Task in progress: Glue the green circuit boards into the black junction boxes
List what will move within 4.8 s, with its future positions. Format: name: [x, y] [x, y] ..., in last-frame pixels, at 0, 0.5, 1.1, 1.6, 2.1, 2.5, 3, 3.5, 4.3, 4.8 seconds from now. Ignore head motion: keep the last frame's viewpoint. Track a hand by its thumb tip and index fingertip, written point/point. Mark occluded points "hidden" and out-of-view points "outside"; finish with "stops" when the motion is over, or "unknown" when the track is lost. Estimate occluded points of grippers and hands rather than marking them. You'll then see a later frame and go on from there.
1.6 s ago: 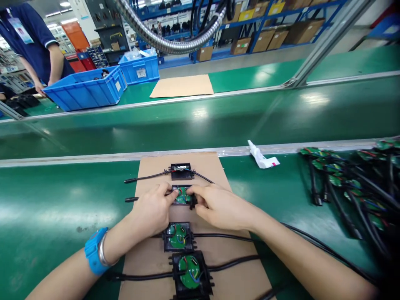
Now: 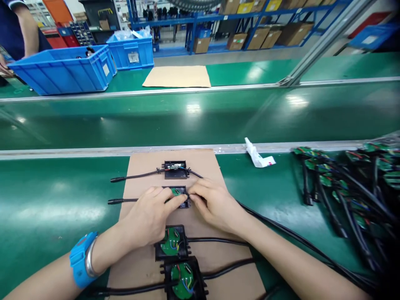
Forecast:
black junction box with green board and cables: [176, 170] [176, 170] [176, 170] [176, 169] [174, 170] [174, 171] [173, 179] stops
left hand: [161, 215]/[184, 200] [161, 215]/[183, 200] [164, 196]/[177, 184] [160, 168]/[160, 169] [161, 169]/[160, 170] [160, 172]/[161, 173] [158, 175]/[161, 174] [158, 174]/[156, 187] [158, 179]/[153, 184] [152, 194]/[165, 179]
right hand: [194, 194]/[189, 199] [196, 197]/[192, 206] [196, 182]/[192, 181] [197, 170]/[194, 174] [191, 170]/[178, 170] [188, 169]/[176, 169] [184, 184]/[178, 184] [184, 186]/[181, 189] [183, 187]/[184, 191] [182, 188]/[181, 188]

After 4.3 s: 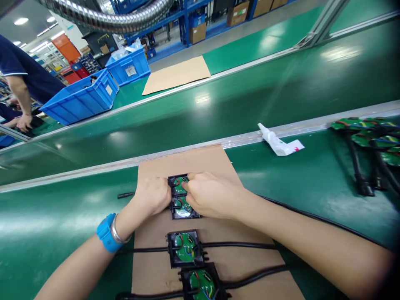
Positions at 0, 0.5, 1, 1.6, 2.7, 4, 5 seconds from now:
black junction box with green board and cables: [179, 185] [180, 184] [181, 186] [182, 186] [183, 185] [173, 195] hidden
bundle of cabled junction boxes: hidden hidden hidden hidden hidden outside [132, 154]
left hand: [166, 186]/[164, 191] [163, 201]/[174, 184] [171, 194]/[181, 189] [175, 196]/[182, 193] [173, 195]/[190, 188] outside [113, 154]/[116, 154]
right hand: [190, 192]/[194, 195] [190, 192]/[190, 193] [202, 194]/[188, 182] [196, 183]/[198, 189] [195, 182]/[194, 189] outside outside

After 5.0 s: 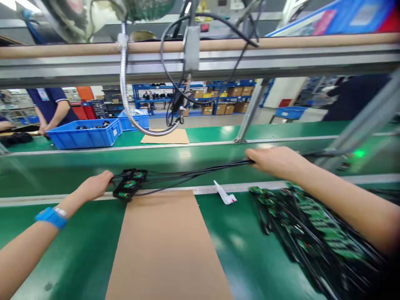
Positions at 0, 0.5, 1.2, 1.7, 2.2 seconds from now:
bundle of cabled junction boxes: [130, 183] [76, 170] stops
left hand: [112, 181]/[112, 182] [102, 182]/[102, 176] unknown
right hand: [250, 150]/[251, 159] [187, 150]/[189, 151] outside unknown

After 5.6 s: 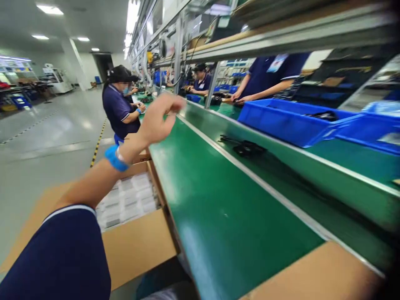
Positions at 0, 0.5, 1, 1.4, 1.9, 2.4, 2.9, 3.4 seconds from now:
white-wrapped pack of housings: hidden hidden hidden [139, 206] [203, 214] [266, 253] [301, 247] [349, 196]
white-wrapped pack of housings: hidden hidden hidden hidden [192, 193] [228, 211] [230, 209] [230, 209]
white-wrapped pack of housings: hidden hidden hidden hidden [187, 184] [220, 191] stops
white-wrapped pack of housings: hidden hidden hidden [138, 186] [186, 175] [212, 180] stops
white-wrapped pack of housings: hidden hidden hidden hidden [185, 170] [204, 167] stops
left hand: [169, 119]/[182, 111] [146, 185]/[146, 180] [154, 185]/[154, 182] [145, 170]/[145, 167] [192, 154]/[190, 151] [232, 214]/[243, 203] [286, 278]/[270, 212] [300, 282]/[288, 227]

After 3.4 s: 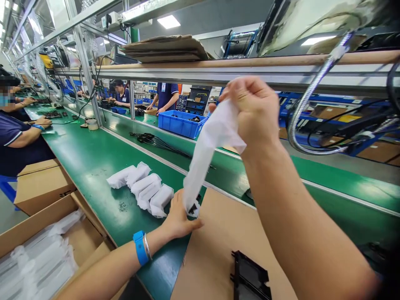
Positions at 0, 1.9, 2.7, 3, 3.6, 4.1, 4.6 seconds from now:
white-wrapped pack of housings: [161, 200] hidden [188, 172] hidden hidden hidden hidden
white-wrapped pack of housings: [149, 193] [149, 193] [143, 202] [141, 178] [145, 145] [148, 118] [181, 164]
left hand: [201, 223]/[191, 193] [154, 209]/[157, 199] [140, 227]/[136, 207] [152, 220]/[141, 197] [152, 219]/[142, 200] [153, 224]/[156, 214] [143, 197]/[138, 184]

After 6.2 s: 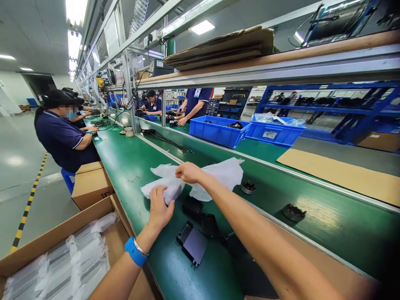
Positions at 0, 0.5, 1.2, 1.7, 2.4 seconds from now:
white-wrapped pack of housings: [171, 188] [171, 165] [201, 109] hidden hidden
white-wrapped pack of housings: [152, 189] [152, 189] [152, 189] [155, 186] [160, 136]
right hand: [172, 178]/[172, 174] [176, 123]/[175, 127] [206, 80]/[203, 75] unknown

